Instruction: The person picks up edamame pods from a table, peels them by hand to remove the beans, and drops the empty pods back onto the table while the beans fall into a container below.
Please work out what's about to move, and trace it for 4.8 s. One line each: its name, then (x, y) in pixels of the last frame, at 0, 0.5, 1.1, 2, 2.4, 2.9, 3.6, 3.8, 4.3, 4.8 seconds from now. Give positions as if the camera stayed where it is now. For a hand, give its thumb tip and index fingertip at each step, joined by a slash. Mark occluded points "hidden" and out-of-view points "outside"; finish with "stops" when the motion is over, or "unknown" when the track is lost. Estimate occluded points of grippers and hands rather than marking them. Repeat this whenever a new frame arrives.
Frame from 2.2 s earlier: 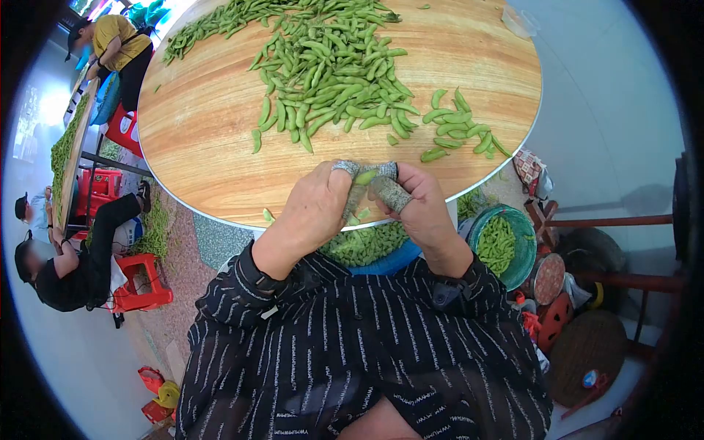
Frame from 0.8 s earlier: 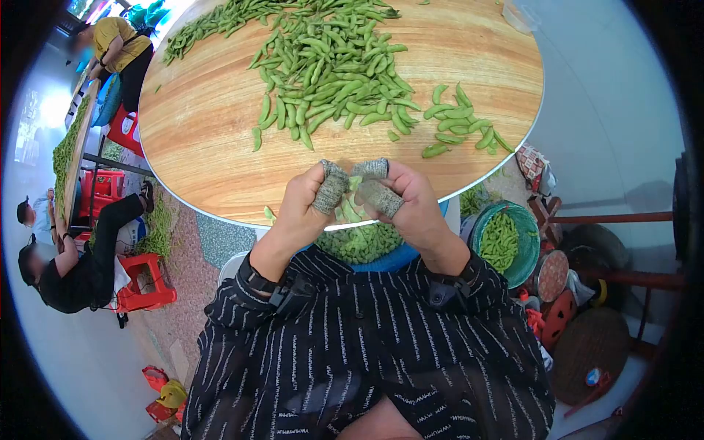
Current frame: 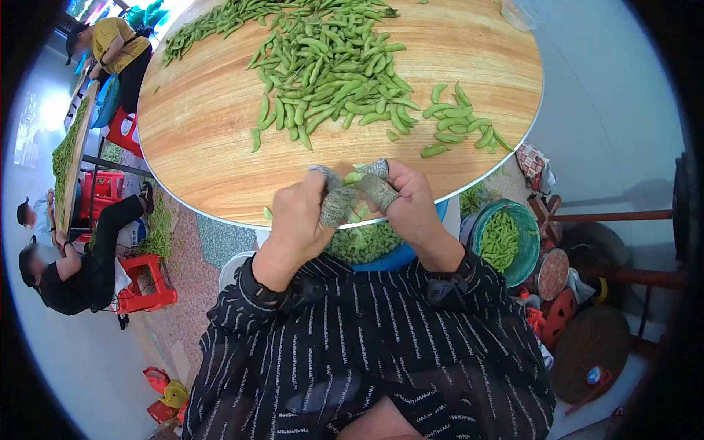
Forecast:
green edamame pod: (353, 178) (354, 192) (353, 175) (351, 183) (361, 188) (460, 150) hidden hidden hidden hidden
green edamame pod: hidden hidden hidden hidden hidden hidden (372, 131) (367, 143) (354, 164) (363, 169)
left hand: (350, 197)/(331, 186) (347, 187)/(357, 185) (342, 178)/(347, 177) (346, 192)/(343, 180) (342, 188)/(346, 183) (363, 156)/(364, 144) (371, 142)/(369, 136) (364, 160)/(366, 153) (342, 168)/(343, 161) (347, 181)/(341, 162)
right hand: (365, 192)/(357, 185) (365, 198)/(358, 192) (373, 194)/(364, 170) (366, 200)/(358, 190) (372, 200)/(368, 192) (475, 162)/(471, 147) (411, 175)/(407, 154) (381, 179)/(371, 155) (381, 177)/(380, 162) (375, 188)/(364, 181)

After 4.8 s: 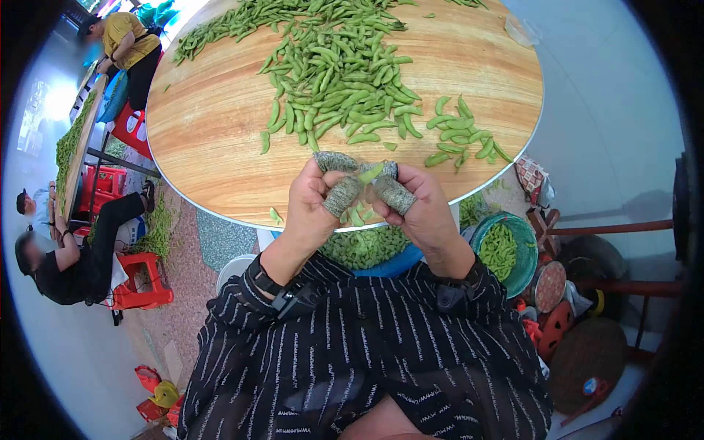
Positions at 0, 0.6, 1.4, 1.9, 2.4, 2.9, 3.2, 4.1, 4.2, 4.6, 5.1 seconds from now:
green edamame pod: (371, 173) (369, 178) (361, 184) (349, 187) (361, 177) hidden hidden hidden hidden hidden hidden
green edamame pod: hidden hidden hidden hidden hidden hidden hidden (405, 141) (400, 155) (383, 165) (384, 182)
left hand: (355, 183)/(349, 165) (366, 198)/(355, 186) (353, 202)/(347, 186) (329, 158)/(348, 188) (354, 187)/(353, 185) (299, 188)/(302, 170) (355, 189)/(363, 173) (379, 124)/(388, 131) (371, 143)/(380, 147) (358, 193)/(359, 167) (372, 199)/(372, 197)
right hand: (381, 191)/(371, 184) (376, 196)/(367, 182) (369, 190)/(362, 188) (361, 197)/(355, 185) (371, 191)/(363, 185) (490, 148)/(489, 128) (491, 149)/(490, 135) (421, 171)/(410, 156) (422, 165)/(409, 147) (395, 183)/(383, 170) (395, 188)/(388, 184)

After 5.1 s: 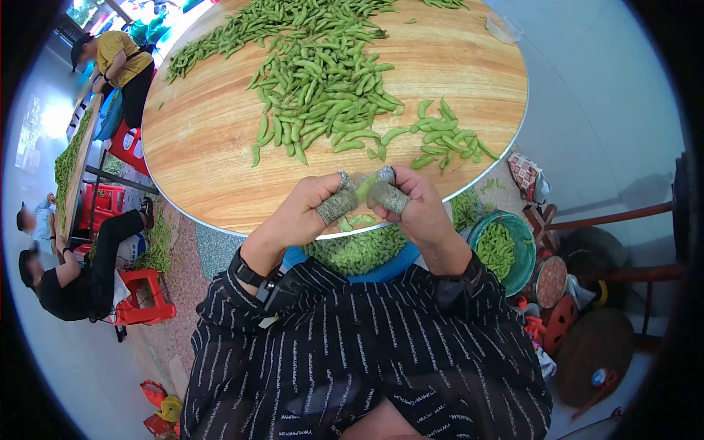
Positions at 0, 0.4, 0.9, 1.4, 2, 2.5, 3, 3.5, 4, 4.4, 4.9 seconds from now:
green edamame pod: (365, 186) (361, 186) (359, 185) (355, 195) (394, 162) hidden hidden hidden hidden hidden hidden
green edamame pod: (349, 145) (349, 145) (349, 145) (349, 145) (349, 145) (347, 158) (345, 173) (351, 187) (345, 181) (347, 182) (351, 180)
left hand: (354, 203)/(355, 201) (356, 204)/(353, 189) (350, 192)/(339, 183) (346, 199)/(350, 191) (348, 190)/(351, 180) (355, 152)/(348, 144) (332, 176)/(336, 162) (331, 208)/(319, 191) (336, 211)/(329, 184) (332, 219)/(330, 186) (334, 218)/(331, 190)
right hand: (376, 191)/(370, 188) (370, 199)/(363, 191) (366, 193)/(360, 190) (371, 203)/(363, 191) (404, 167)/(399, 160) (431, 178)/(428, 163) (361, 184)/(351, 168) (349, 196)/(341, 183) (362, 190)/(354, 186) (358, 195)/(350, 187) (353, 197)/(346, 188)

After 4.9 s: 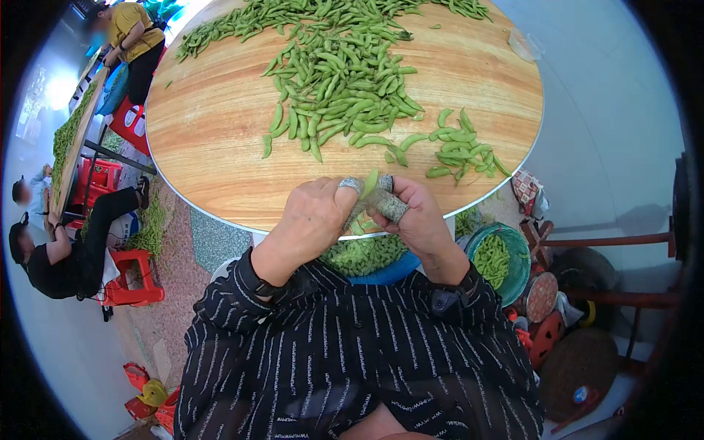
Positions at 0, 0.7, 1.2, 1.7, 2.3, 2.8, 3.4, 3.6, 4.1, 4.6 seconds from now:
green edamame pod: (370, 184) (369, 187) (362, 195) (363, 201) hidden hidden hidden hidden hidden hidden
green edamame pod: (374, 140) (374, 140) (374, 140) (374, 140) (375, 160) (377, 180) (375, 183) (374, 185) (372, 181) (366, 196)
left hand: (348, 221)/(350, 193) (358, 186)/(358, 197) (353, 200)/(360, 198) (344, 222)/(353, 192) (368, 145)/(363, 141) (372, 197)/(366, 196) (363, 206)/(358, 189) (374, 211)/(370, 206) (371, 189)/(355, 185) (364, 186)/(366, 185)
right hand: (373, 203)/(366, 193) (373, 207)/(367, 199) (380, 212)/(368, 191) (382, 202)/(378, 190) (434, 180)/(430, 166) (390, 200)/(383, 192) (390, 201)/(383, 185) (383, 202)/(377, 190) (378, 201)/(371, 197) (376, 203)/(371, 198)

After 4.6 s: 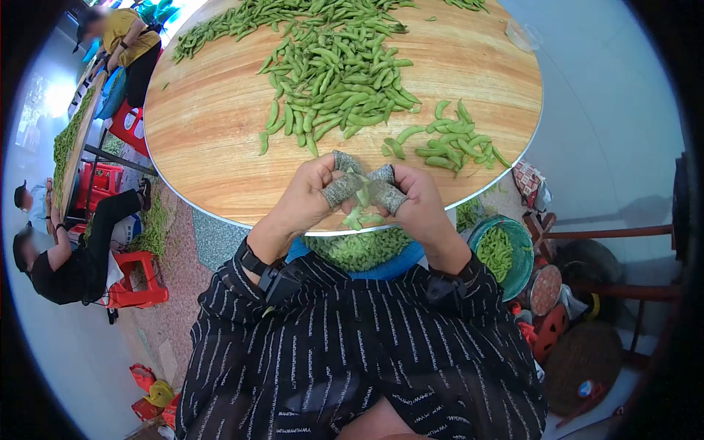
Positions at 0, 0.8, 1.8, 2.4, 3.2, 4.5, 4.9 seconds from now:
green edamame pod: (364, 190) (364, 162) (375, 184) (375, 177) (387, 167) (364, 190) (371, 187)
left hand: (359, 180)/(361, 178) (348, 172)/(352, 163) (357, 213)/(363, 198) (363, 204)/(357, 187) (341, 173)/(346, 173) (356, 195)/(354, 192) (352, 189)/(352, 178)
right hand: (372, 196)/(367, 191) (377, 178)/(370, 172) (374, 196)/(368, 192) (374, 197)/(365, 183) (383, 184)/(375, 163) (371, 200)/(364, 193) (370, 201)/(371, 187)

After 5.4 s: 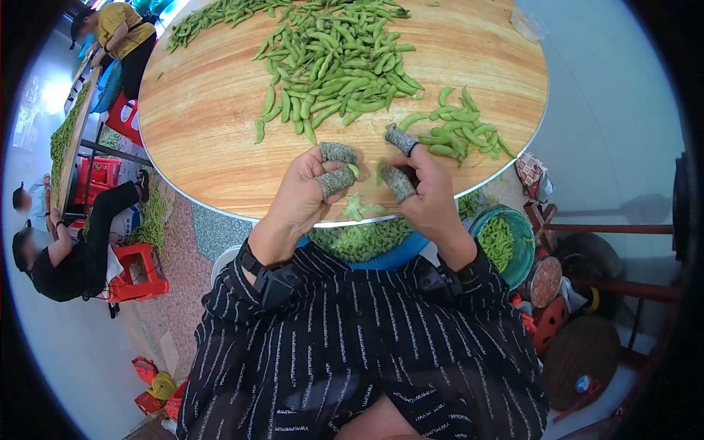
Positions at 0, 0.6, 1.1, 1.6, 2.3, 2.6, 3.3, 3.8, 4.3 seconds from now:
green edamame pod: (381, 173) (372, 147) (372, 147) (372, 147) (372, 147) (372, 147) (375, 145) hidden hidden
curved green edamame pod: (412, 119) (412, 119) (412, 119) (412, 119) (412, 119) (412, 119) (412, 119) (423, 117) (414, 134)
left hand: (349, 174)/(350, 156) (355, 178)/(356, 159) (354, 172)/(352, 151) (350, 169)/(350, 153) (351, 189)/(350, 170) (352, 184)/(350, 168) (364, 217)/(369, 210) (417, 128)/(408, 116) (404, 146)/(399, 152)
right hand: (394, 177)/(390, 154) (380, 192)/(379, 176) (374, 180)/(372, 167) (364, 183)/(366, 173) (364, 188)/(357, 181) (367, 185)/(369, 177) (394, 167)/(387, 154) (454, 172)/(446, 160) (432, 163)/(422, 152)

